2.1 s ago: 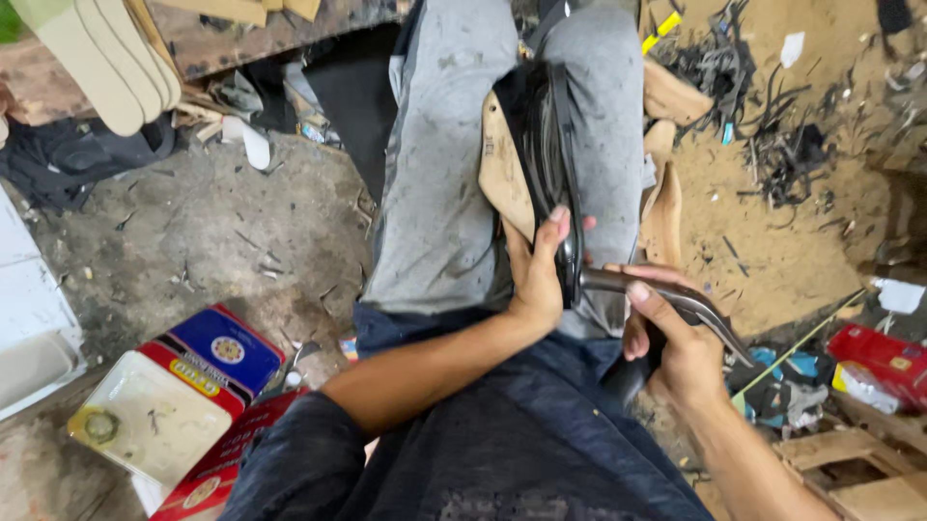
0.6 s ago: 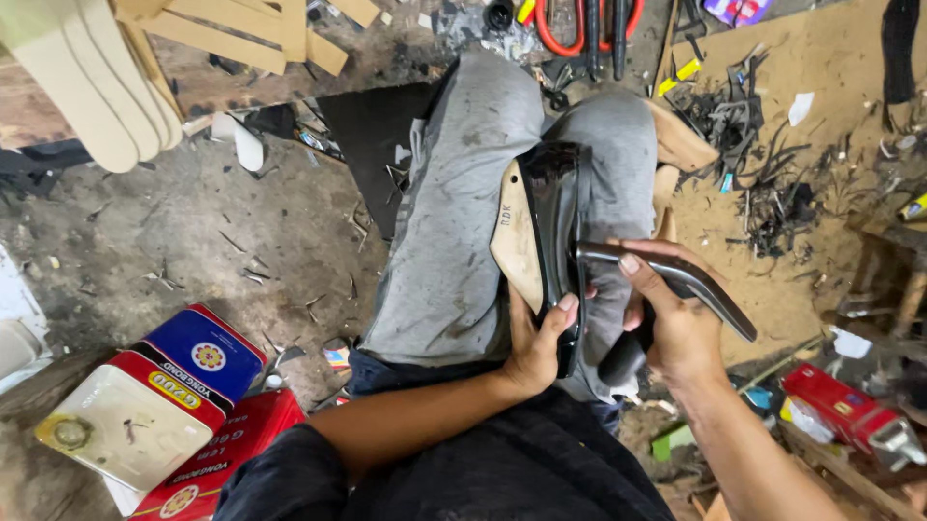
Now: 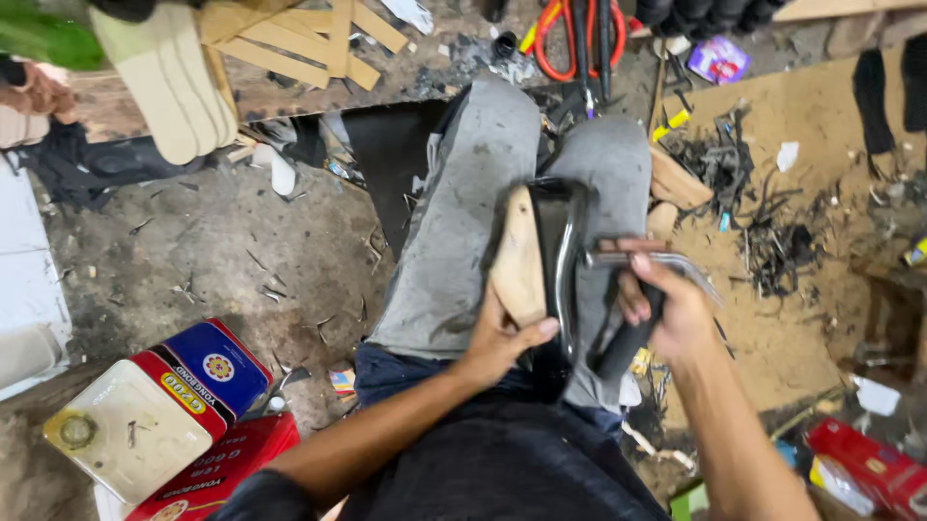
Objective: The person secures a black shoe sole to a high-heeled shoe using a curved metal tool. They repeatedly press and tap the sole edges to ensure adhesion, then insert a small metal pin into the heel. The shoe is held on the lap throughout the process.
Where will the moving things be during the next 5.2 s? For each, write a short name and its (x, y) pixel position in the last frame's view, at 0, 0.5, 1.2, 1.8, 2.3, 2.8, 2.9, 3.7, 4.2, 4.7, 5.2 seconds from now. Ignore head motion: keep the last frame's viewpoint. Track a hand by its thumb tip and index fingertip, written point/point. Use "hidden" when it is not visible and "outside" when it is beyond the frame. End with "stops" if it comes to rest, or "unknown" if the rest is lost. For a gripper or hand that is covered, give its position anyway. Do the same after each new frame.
black shoe on wooden last: (547, 278) (535, 288) (532, 225) (530, 284) (655, 113) (669, 108) (669, 108) (536, 163) (530, 270) (522, 232) (523, 237)
curved metal hammer with black handle: (652, 269) (646, 293) (655, 251) (669, 275) (574, 409) (574, 409) (574, 409) (566, 389) (651, 296) (630, 253) (632, 227)
left hand: (549, 308)/(527, 250) (555, 220)/(561, 201) (556, 176)/(563, 161) (515, 246)/(530, 221) (623, 134)/(619, 68) (726, 125)/(688, 110) (713, 126)/(665, 118) (525, 171)/(556, 148) (547, 221)/(556, 189) (556, 193)/(560, 172) (552, 154)/(563, 159)
right hand: (640, 261)/(624, 243) (631, 283)/(628, 264) (620, 198)/(620, 185) (626, 271)/(625, 239) (778, 168)/(849, 97) (755, 61)/(716, 70) (752, 64)/(715, 71) (617, 417)/(589, 384) (632, 298)/(633, 277) (622, 213)/(608, 198) (630, 202)/(609, 185)

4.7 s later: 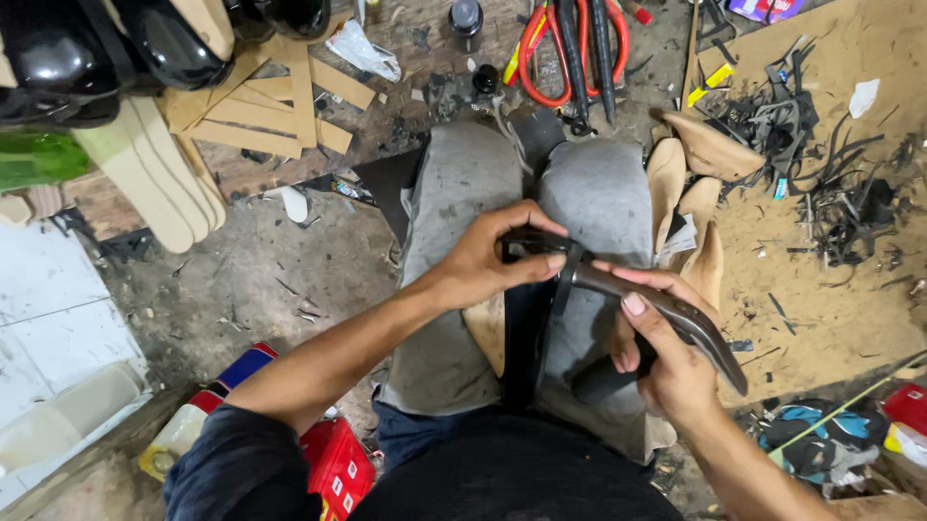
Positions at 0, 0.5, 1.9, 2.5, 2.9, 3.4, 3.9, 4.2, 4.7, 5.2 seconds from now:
black shoe on wooden last: (524, 316) (525, 326) (573, 468) (540, 370) (553, 308) (552, 301) (547, 300) (553, 298) stops
curved metal hammer with black handle: (656, 305) (655, 281) (682, 400) (674, 413) (681, 412) (675, 397) (669, 364) (680, 357) (690, 320) (681, 277)
left hand: (558, 269)/(562, 240) (547, 238)/(562, 234) (588, 462)/(578, 462) (523, 385)/(526, 347) (547, 353)/(541, 317) (551, 349)/(537, 309) (552, 349)/(538, 310) stops
right hand: (634, 302)/(618, 275) (640, 299)/(616, 269) (706, 472)/(679, 428) (664, 470)/(638, 438) (638, 450)/(629, 419) (629, 423)/(624, 396) (617, 390)/(615, 361) (628, 367)/(627, 342) (628, 320)/(632, 300) (607, 300)/(608, 275)

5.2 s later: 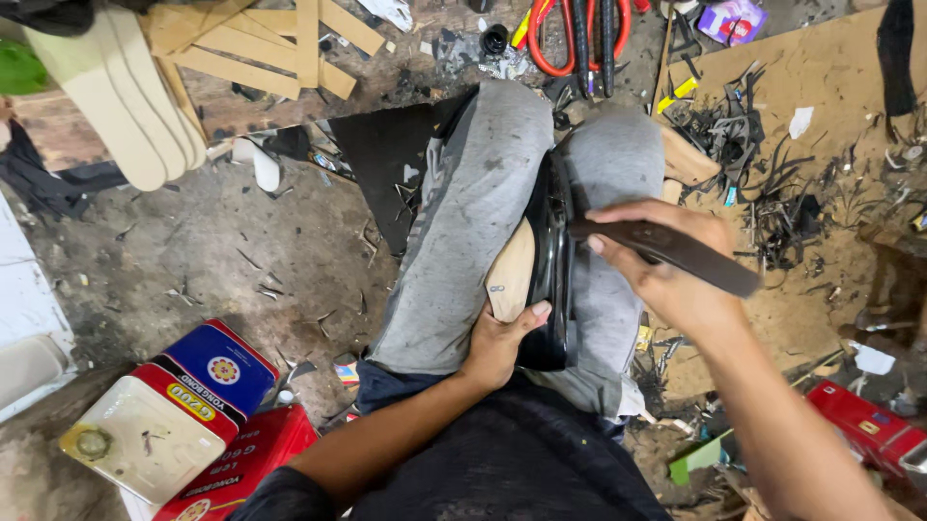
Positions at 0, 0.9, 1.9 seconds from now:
black shoe on wooden last: (542, 260) (544, 273) (570, 173)
curved metal hammer with black handle: (660, 243) (673, 251) (747, 247)
left hand: (542, 310)/(531, 280) (543, 319)/(533, 280) (471, 136)/(469, 129)
right hand: (605, 248)/(607, 225) (628, 252)/(643, 240) (728, 303)/(729, 281)

